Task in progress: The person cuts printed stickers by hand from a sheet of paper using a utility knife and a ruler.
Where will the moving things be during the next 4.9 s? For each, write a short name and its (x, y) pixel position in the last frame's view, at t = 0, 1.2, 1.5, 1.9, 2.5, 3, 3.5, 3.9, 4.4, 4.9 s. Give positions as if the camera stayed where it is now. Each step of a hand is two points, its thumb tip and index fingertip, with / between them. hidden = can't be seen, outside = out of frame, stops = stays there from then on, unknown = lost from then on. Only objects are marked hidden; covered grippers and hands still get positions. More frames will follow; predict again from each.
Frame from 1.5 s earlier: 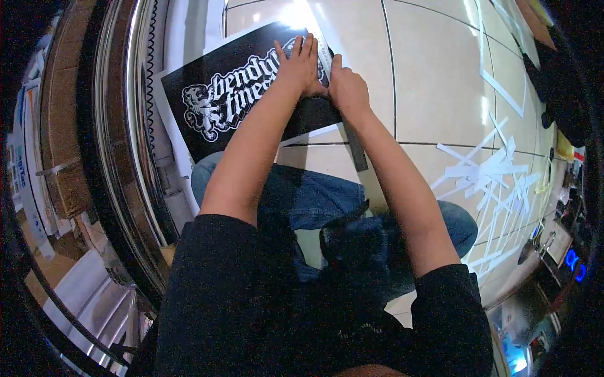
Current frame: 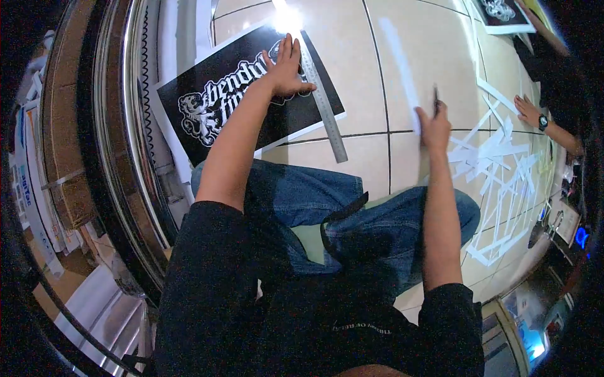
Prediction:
black printed sticker sheet: (245, 96) (274, 61) (270, 71) (268, 73) (268, 79) stops
long steel ruler: (315, 81) (339, 52) (329, 61) (313, 67) (321, 78) (323, 80) (325, 87) (326, 90) (327, 89) (321, 79)
black utility knife: (436, 102) (389, 132) (374, 137) (365, 136) (354, 135) (362, 132) stops
left hand: (314, 90)/(294, 40) (315, 81)/(283, 51) (298, 102)/(282, 63) (303, 77)/(289, 52) unknown
right hand: (418, 107)/(439, 102) (386, 141)/(391, 135) (371, 149)/(374, 140) (355, 146)/(365, 150) (345, 142)/(357, 147) (348, 142)/(360, 148) stops

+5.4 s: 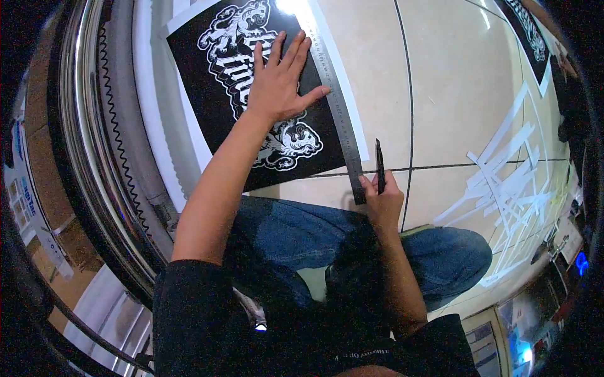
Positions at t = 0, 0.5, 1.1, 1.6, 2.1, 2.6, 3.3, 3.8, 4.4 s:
long steel ruler: (331, 88) (334, 97) (332, 88) (330, 84) (331, 86) (331, 90) (325, 73) (320, 63) (325, 71)
black utility knife: (379, 166) (380, 163) (379, 164) (380, 162) (380, 163) (378, 163) (353, 85) (320, 24) (317, 27)
right hand: (362, 178)/(373, 183) (361, 172)/(375, 180) (362, 172)/(374, 180) (363, 172)/(375, 181) (362, 172)/(375, 181) (364, 173)/(374, 180) (357, 108)/(363, 95) (322, 41)/(333, 36) (312, 42)/(329, 38)

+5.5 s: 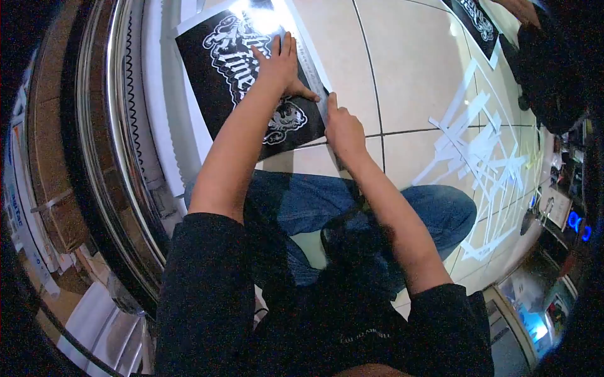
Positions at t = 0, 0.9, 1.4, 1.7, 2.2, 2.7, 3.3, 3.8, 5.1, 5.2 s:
black utility knife: (328, 94) (365, 102) (369, 99) (367, 97) (365, 109) stops
right hand: (333, 115)/(336, 96) (341, 121)/(372, 103) (345, 126)/(374, 98) (346, 125)/(371, 94) (341, 130)/(368, 102) (341, 129)/(367, 104) stops

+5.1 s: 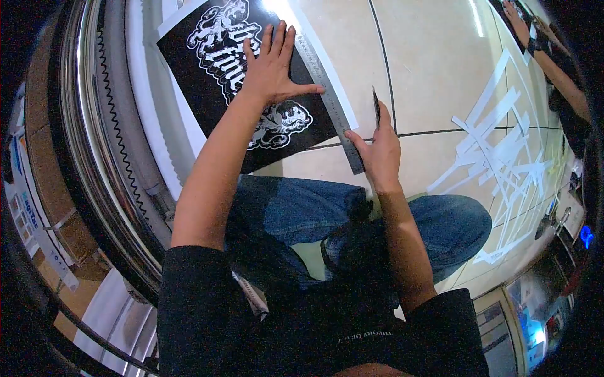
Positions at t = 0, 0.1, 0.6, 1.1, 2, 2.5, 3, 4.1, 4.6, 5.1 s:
long steel ruler: (319, 76) (319, 76) (320, 77) (320, 78) (302, 48) (302, 52) (310, 60) hidden (307, 58) (307, 44)
black utility knife: (377, 109) (377, 109) (376, 109) (377, 110) (294, 8) (288, 8) (305, 36) (391, 136) (444, 106) (389, 130)
white paper strip: hidden hidden hidden hidden hidden hidden hidden (325, 68) (325, 68) (339, 91)
right hand: (349, 136)/(382, 104) (348, 135)/(382, 104) (348, 135)/(381, 103) (348, 134)/(382, 102) (301, 28)/(307, 8) (291, 26)/(300, 8) (310, 55)/(318, 35) (388, 162)/(397, 137) (421, 109)/(445, 101) (365, 148)/(393, 123)

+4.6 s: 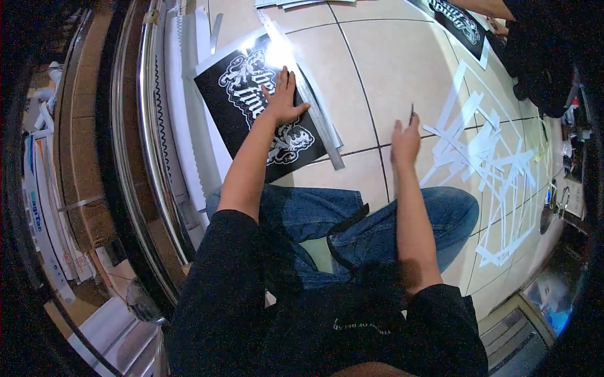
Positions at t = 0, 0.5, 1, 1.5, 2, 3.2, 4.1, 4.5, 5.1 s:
black printed sticker sheet: (266, 107) (268, 109) (273, 119) (269, 124) stops
long steel ruler: (308, 94) (307, 82) (304, 81) (296, 67) (295, 64) (296, 65) (294, 60) (289, 56) (288, 54)
black utility knife: (412, 115) (368, 135) (376, 133) (350, 102) (345, 100) (350, 100) stops
white paper strip: (319, 98) (330, 113) (339, 113) (324, 99) (321, 92) (323, 91) (320, 91) (317, 86) (319, 84)
left hand: (310, 112)/(290, 75) (313, 118)/(304, 84) (312, 109)/(291, 74) (308, 92)/(288, 58) (299, 80)/(283, 49) (298, 79)/(283, 51) (297, 73)/(280, 45) stops
right hand: (394, 121)/(412, 112) (352, 150)/(372, 130) (363, 147)/(380, 135) (336, 118)/(354, 102) (330, 115)/(349, 101) (335, 114)/(350, 103) (328, 116)/(350, 101) (328, 116)/(350, 101) (336, 114)/(349, 104)

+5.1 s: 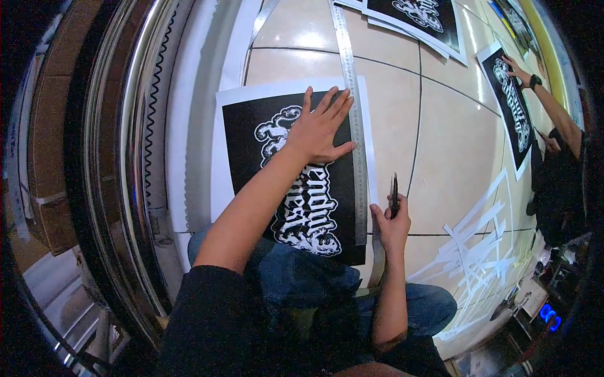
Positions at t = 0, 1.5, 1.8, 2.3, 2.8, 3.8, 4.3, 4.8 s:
long steel ruler: (355, 117) (356, 132) (357, 132) (357, 132) (356, 119) (354, 115) (356, 123) (358, 131)
white paper strip: (371, 165) (371, 169) (372, 170) (372, 169) (369, 167) (369, 168) (369, 170) (374, 181)
right hand: (374, 206)/(391, 199) (376, 207)/(391, 199) (377, 207)/(391, 200) (378, 207)/(391, 199) (377, 208)/(391, 200) (377, 205)/(391, 199) (376, 205)/(391, 199) (386, 202)/(393, 199)

